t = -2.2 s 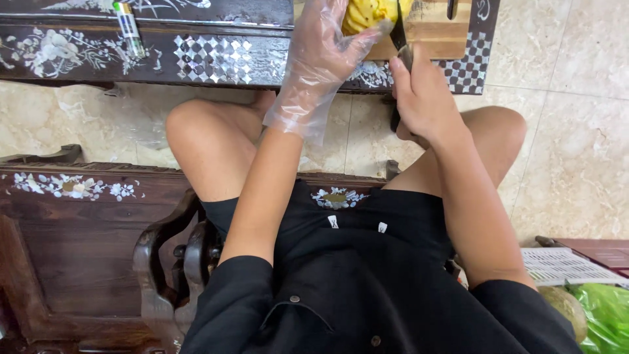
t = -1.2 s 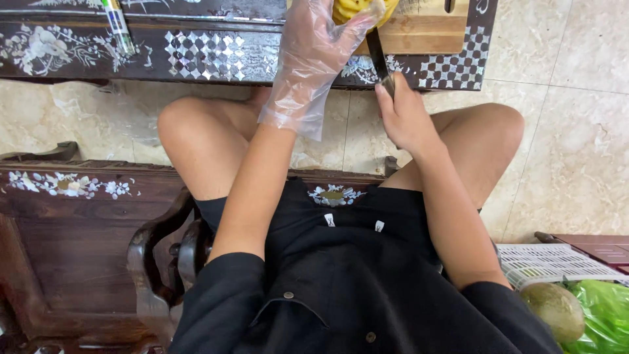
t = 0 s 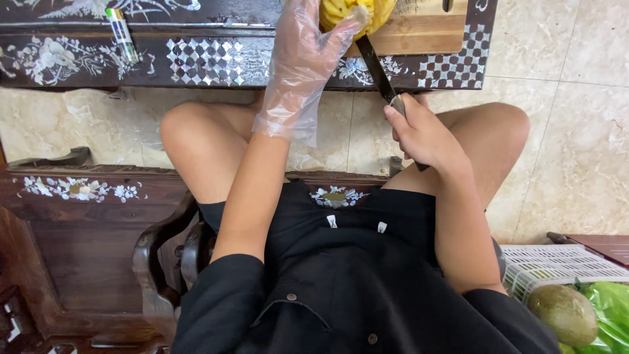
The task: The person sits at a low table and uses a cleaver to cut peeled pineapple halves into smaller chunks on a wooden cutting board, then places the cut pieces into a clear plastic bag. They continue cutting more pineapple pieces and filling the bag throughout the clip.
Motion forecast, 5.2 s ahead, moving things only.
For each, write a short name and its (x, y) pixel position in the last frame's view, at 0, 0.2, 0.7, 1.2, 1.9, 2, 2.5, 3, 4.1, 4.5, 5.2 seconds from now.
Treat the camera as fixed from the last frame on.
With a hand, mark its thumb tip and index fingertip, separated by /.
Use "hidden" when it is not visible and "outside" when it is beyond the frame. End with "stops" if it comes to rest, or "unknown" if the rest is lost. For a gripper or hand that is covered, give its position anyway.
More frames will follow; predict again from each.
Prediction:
cleaver with wooden handle: (383, 84) (386, 90) (383, 85) (392, 75) (480, 73) (567, 111) hidden hidden (371, 53) (367, 40) (368, 34)
peeled pineapple wedge: (342, 15) (341, 17) (353, 21) (330, 14) (313, 7) (316, 6) (321, 10) (317, 6) outside (333, 4) (336, 1)
left hand: (361, 21)/outside (359, 25)/outside (388, 42)/outside (361, 42)/outside (330, 35)/outside (340, 36)/outside (344, 42)/outside (332, 12)/outside (328, 9)/outside (340, 26)/outside (336, 20)/outside
right hand: (388, 108)/(396, 121) (393, 121)/(400, 132) (386, 112)/(388, 123) (399, 99)/(386, 111) (471, 130)/(451, 136) (589, 183)/(551, 180) (547, 204)/(518, 197) (527, 140)/(503, 133) (375, 98)/(371, 96) (372, 81)/(384, 80) (369, 74)/(385, 69)

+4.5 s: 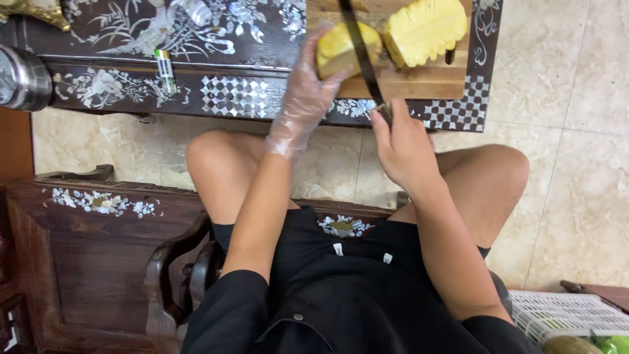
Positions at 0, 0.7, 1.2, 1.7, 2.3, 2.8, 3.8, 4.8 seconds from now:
cleaver with wooden handle: (371, 79) (371, 74) (373, 79) (360, 87) (365, 81) (373, 86) (383, 71) (364, 88)
peeled pineapple wedge: (342, 49) (344, 48) (349, 47) (341, 48) (309, 55) (319, 65) (334, 66) (343, 50)
left hand: (347, 67)/(326, 25) (344, 63)/(328, 26) (345, 64)/(336, 32) (343, 51)/(331, 26) (323, 54)/(292, 22) (331, 79)/(324, 66) (314, 72)/(321, 43) (346, 96)/(326, 30)
right hand: (375, 113)/(386, 112) (372, 107)/(386, 103) (373, 100)/(389, 99) (361, 107)/(375, 95) (372, 102)/(379, 113) (380, 108)/(375, 117) (387, 99)/(378, 107) (364, 121)/(367, 126)

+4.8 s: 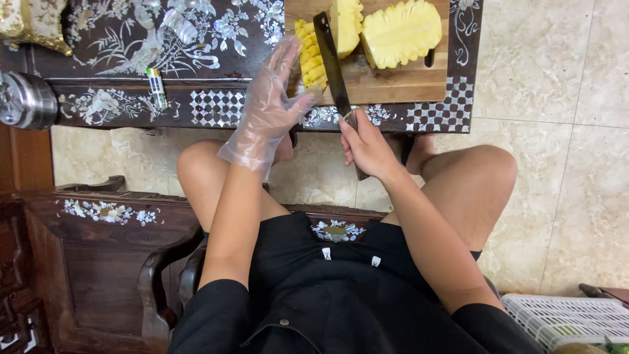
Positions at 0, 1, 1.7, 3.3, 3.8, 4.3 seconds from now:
cleaver with wooden handle: (338, 90) (337, 76) (339, 87) (331, 90) (337, 108) (340, 108)
left hand: (319, 99)/(294, 38) (319, 95)/(298, 28) (318, 88)/(297, 24) unknown
right hand: (340, 123)/(345, 127) (334, 98)/(341, 101) (336, 109)/(343, 114) (326, 107)/(332, 110) (334, 132)/(341, 133) (339, 131)/(345, 133)

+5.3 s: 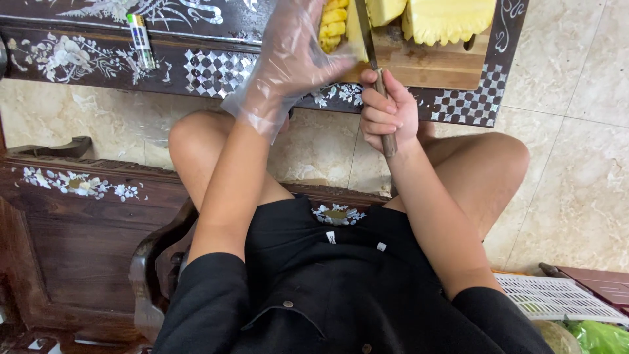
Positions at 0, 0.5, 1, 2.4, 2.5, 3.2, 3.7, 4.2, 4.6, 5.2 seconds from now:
cleaver with wooden handle: (372, 59) (375, 66) (403, 63) (426, 38) (425, 39) (434, 29) (446, 19) (469, 18) (473, 22) (484, 19)
peeled pineapple wedge: (335, 25) (359, 25) (368, 18) (357, 14) (351, 17) (387, 7) outside outside outside outside
left hand: (356, 47)/outside (353, 53)/(364, 13) (344, 55)/outside (333, 42)/outside (328, 42)/outside (355, 47)/outside outside outside outside outside
right hand: (387, 71)/(377, 79) (391, 77)/(381, 85) (421, 82)/(396, 90) (430, 68)/(411, 72) (428, 67)/(410, 71) (434, 63)/(416, 66) (443, 62)/(426, 58) (461, 57)/(444, 50) (465, 57)/(448, 51) (473, 57)/(457, 51)

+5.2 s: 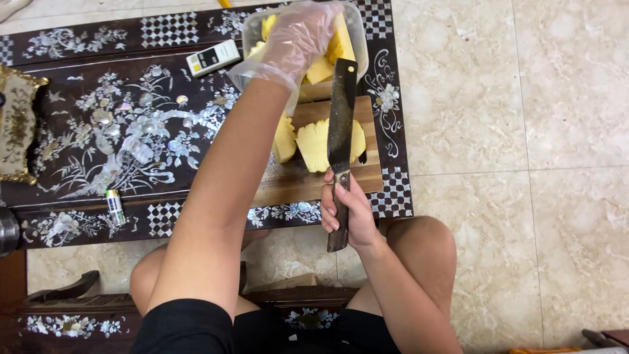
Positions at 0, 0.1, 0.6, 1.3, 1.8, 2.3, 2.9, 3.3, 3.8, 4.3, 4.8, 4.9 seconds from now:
cleaver with wooden handle: (340, 152) (340, 151) (327, 158) (319, 170) (313, 172) (306, 174) (301, 179) (298, 176) (280, 197) (273, 188) stops
peeled pineapple wedge: (339, 39) (346, 51) (346, 51) hidden hidden hidden hidden hidden hidden hidden hidden hidden
peeled pineapple wedge: (285, 139) (285, 139) (285, 139) (285, 139) (269, 133) (268, 169) (278, 189) (262, 180) (255, 179) (252, 177) (246, 177) (246, 178)
left hand: (330, 21)/(330, 13) (335, 27)/(323, 18) (269, 109)/(270, 89) (289, 180)/(257, 129) (278, 157)/(273, 123) (269, 196)/(255, 166) (277, 227)/(280, 174) (280, 210)/(250, 163) (254, 217)/(234, 171) (250, 212)/(233, 167) (247, 211)/(228, 168) (245, 212)/(225, 169)
right hand: (340, 183)/(329, 179) (341, 181)/(328, 177) (326, 187)/(317, 186) (318, 197)/(311, 197) (311, 197)/(303, 197) (305, 197)/(298, 196) (302, 212)/(298, 202) (296, 212)/(302, 209) (284, 234)/(291, 230) (279, 220)/(291, 214) (279, 225)/(289, 211) (278, 219)/(290, 210)

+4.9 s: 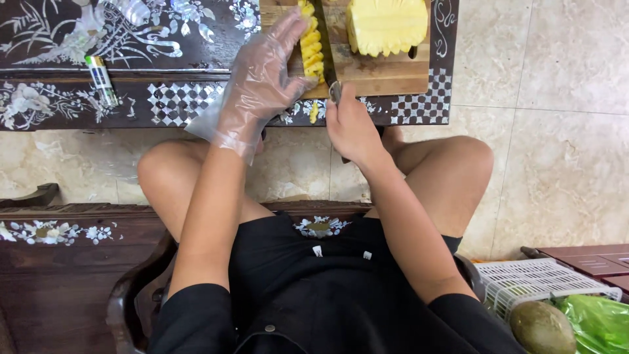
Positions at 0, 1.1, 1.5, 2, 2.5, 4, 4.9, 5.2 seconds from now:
cleaver with wooden handle: (330, 69) (334, 91) (331, 92) (355, 111) (384, 55) (425, 18) stops
peeled pineapple wedge: (312, 43) (314, 44) (313, 43) (305, 21) (309, 16) outside hidden hidden
thin ridged pineapple slice: hidden (328, 46) (328, 46) (328, 46) (328, 46) (328, 46) (339, 20) outside
left hand: (308, 83)/(305, 17) (310, 84)/(304, 23) (312, 83)/(303, 19) (297, 40)/outside (334, 35)/outside outside (340, 41)/(323, 11) (319, 14)/outside
right hand: (331, 103)/(343, 96) (335, 120)/(342, 117) (336, 125)/(344, 118) (361, 145)/(362, 144) (384, 91)/(377, 88) (406, 69)/(403, 59) stops

